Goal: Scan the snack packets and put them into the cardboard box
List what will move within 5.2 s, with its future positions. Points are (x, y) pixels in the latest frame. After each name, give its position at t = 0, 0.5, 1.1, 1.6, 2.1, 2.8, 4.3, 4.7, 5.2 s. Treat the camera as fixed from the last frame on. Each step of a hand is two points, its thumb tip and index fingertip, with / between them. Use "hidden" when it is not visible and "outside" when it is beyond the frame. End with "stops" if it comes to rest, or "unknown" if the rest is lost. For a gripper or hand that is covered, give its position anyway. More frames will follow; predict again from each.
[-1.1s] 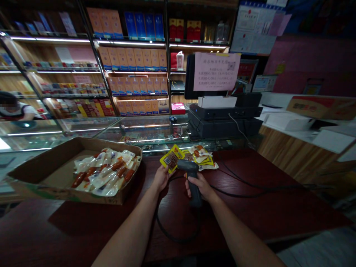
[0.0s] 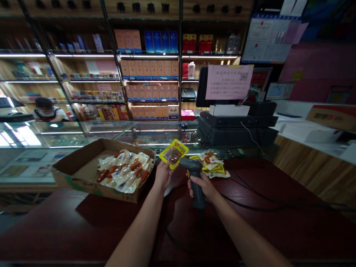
black handheld barcode scanner: (195, 180) (165, 179) (202, 178) (214, 177) (208, 184) (207, 185) (168, 180) (193, 182) (207, 181)
yellow snack packet: (174, 154) (119, 159) (112, 161) stops
yellow snack packet: (196, 159) (196, 159) (196, 159) (199, 162) (188, 163) (186, 163) (124, 158) stops
left hand: (170, 160)/(170, 155) (117, 159)/(104, 155) (182, 166)/(181, 167) (198, 166)/(199, 165) (183, 166)/(182, 169) (182, 166)/(182, 167) (113, 158)/(105, 155) (166, 164)/(166, 160) (186, 170)/(184, 173)
right hand: (190, 176)/(188, 175) (159, 175)/(158, 174) (197, 175)/(195, 174) (211, 174)/(210, 175) (204, 180)/(201, 179) (203, 180)/(201, 181) (163, 177)/(161, 176) (188, 177)/(186, 176) (202, 176)/(200, 176)

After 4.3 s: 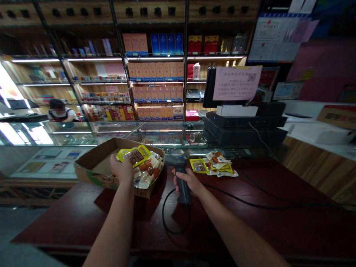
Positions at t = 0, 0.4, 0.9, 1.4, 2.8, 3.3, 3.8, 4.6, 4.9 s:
black handheld barcode scanner: (181, 176) (204, 179) (216, 178) (212, 182) (206, 178) (175, 175) (197, 175) (228, 170) (203, 172)
yellow snack packet: (199, 166) (199, 166) (198, 165) (193, 157) hidden (133, 154) (128, 156) stops
yellow snack packet: hidden hidden hidden hidden hidden hidden (224, 168) (217, 166) (193, 169)
yellow snack packet: hidden hidden hidden hidden hidden hidden (227, 170) (220, 168) (196, 171)
clear and white sausage snack packet: (217, 159) (217, 159) (217, 159) (217, 159) (217, 159) (217, 159) (217, 159) (208, 158) (184, 162)
clear and white sausage snack packet: hidden hidden hidden hidden hidden hidden (231, 173) (219, 172) (195, 177)
left hand: (129, 155)/(121, 153) (177, 161)/(177, 158) (195, 168)/(192, 171) (190, 164)/(185, 167) unknown
right hand: (176, 173)/(173, 172) (199, 174)/(197, 174) (212, 174)/(210, 174) (208, 177)/(206, 178) (202, 173)/(198, 173) (170, 173)/(169, 172) (193, 171)/(190, 170) (225, 165)/(222, 168) (200, 170)/(196, 170)

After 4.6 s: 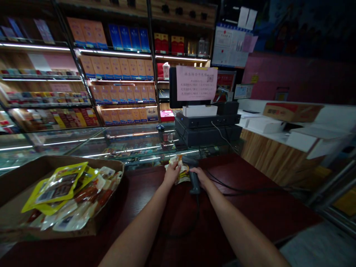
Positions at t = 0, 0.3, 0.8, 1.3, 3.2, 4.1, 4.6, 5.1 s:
black handheld barcode scanner: (194, 175) (167, 183) (167, 192) (177, 189) (146, 194) (127, 195) (161, 190) (166, 192)
yellow snack packet: (182, 172) (155, 182) (139, 183) hidden (126, 191) stops
yellow snack packet: (184, 175) (155, 186) (139, 192) stops
clear and white sausage snack packet: (176, 163) (148, 174) (133, 177) (137, 176) hidden (85, 179) (86, 178) (87, 176)
clear and white sausage snack packet: hidden hidden hidden hidden hidden hidden (122, 183) (134, 173)
clear and white sausage snack packet: (185, 179) (157, 192) (145, 201) stops
left hand: (181, 166)/(179, 162) (151, 178)/(153, 173) (145, 182)/(144, 184) (154, 171)/(148, 173) unknown
right hand: (191, 170)/(189, 173) (163, 181)/(160, 182) (163, 189)/(161, 187) (173, 184)/(169, 184) (138, 191)/(139, 194) (117, 194)/(120, 193) (154, 186)/(154, 187) (161, 188)/(160, 189)

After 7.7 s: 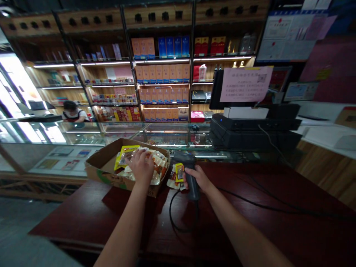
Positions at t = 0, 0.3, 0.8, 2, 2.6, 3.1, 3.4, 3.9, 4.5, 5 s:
black handheld barcode scanner: (190, 174) (207, 179) (210, 184) (208, 188) (206, 182) (187, 176) (193, 180) (212, 185) stops
yellow snack packet: (180, 172) (180, 172) (185, 171) (185, 164) (177, 151) (150, 152) (134, 152) (130, 150) stops
clear and white sausage snack packet: hidden hidden hidden hidden (178, 178) (178, 178) (178, 178) (179, 176) (184, 169) (184, 168)
left hand: (150, 156)/(150, 156) (177, 160)/(174, 159) (182, 176)/(178, 178) (185, 171)/(183, 169) (175, 159)/(172, 160) unknown
right hand: (185, 169)/(184, 173) (203, 174)/(201, 176) (205, 179)/(204, 183) (202, 183)/(202, 187) (201, 177)/(200, 182) (183, 173)/(181, 175) (188, 174)/(186, 177) (207, 178)/(205, 181) (210, 180)/(207, 183) (209, 179)/(207, 183)

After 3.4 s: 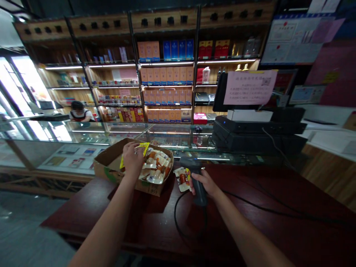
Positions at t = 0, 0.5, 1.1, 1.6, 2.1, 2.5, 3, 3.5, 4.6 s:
black handheld barcode scanner: (196, 179) (215, 186) (217, 185) (216, 185) (212, 178) (187, 169) (189, 172) (216, 181) (212, 187)
yellow snack packet: (200, 172) (200, 172) (200, 172) (200, 172) (200, 172) (198, 172) (196, 171) (195, 171) (189, 161)
clear and white sausage snack packet: (182, 179) (182, 176) (187, 169) (187, 169) (179, 158) (145, 152) (144, 154) stops
left hand: (143, 149)/(142, 146) (186, 178)/(180, 178) (187, 174)/(183, 171) (187, 175)/(182, 171) (181, 163)/(176, 160) (147, 154)/(143, 150) (149, 151)/(146, 149) (197, 175)/(186, 177) (189, 168)/(185, 168)
right hand: (191, 174)/(190, 177) (210, 179)/(208, 182) (213, 180)/(210, 184) (212, 180)/(210, 184) (208, 173)/(206, 180) (184, 163)/(181, 165) (184, 166)/(182, 168) (212, 175)/(209, 179) (208, 182)/(207, 187)

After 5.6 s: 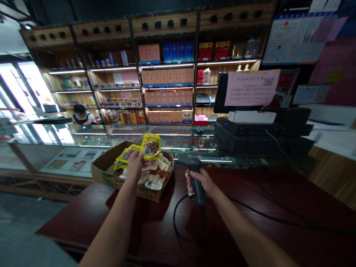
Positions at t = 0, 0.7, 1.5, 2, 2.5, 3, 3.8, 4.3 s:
black handheld barcode scanner: (194, 177) (194, 179) (214, 191) (213, 196) (213, 196) (213, 192) (182, 180) (214, 186)
yellow snack packet: (151, 146) (145, 153) (143, 156) stops
clear and white sausage snack packet: hidden hidden (187, 170) (191, 165) (191, 165) (188, 160) (127, 156) (141, 150)
left hand: (145, 154)/(144, 152) (153, 157)/(150, 152) (189, 175)/(184, 173) (188, 173)/(185, 172) (189, 175)/(186, 171) (183, 168)/(181, 166) (130, 155)/(124, 155) (197, 178)/(192, 179)
right hand: (190, 172)/(187, 173) (189, 173)/(187, 175) (210, 185)/(209, 191) (208, 190)/(206, 193) (208, 190)/(206, 193) (208, 185)/(204, 187) (177, 175)/(174, 175) (209, 179)/(206, 182)

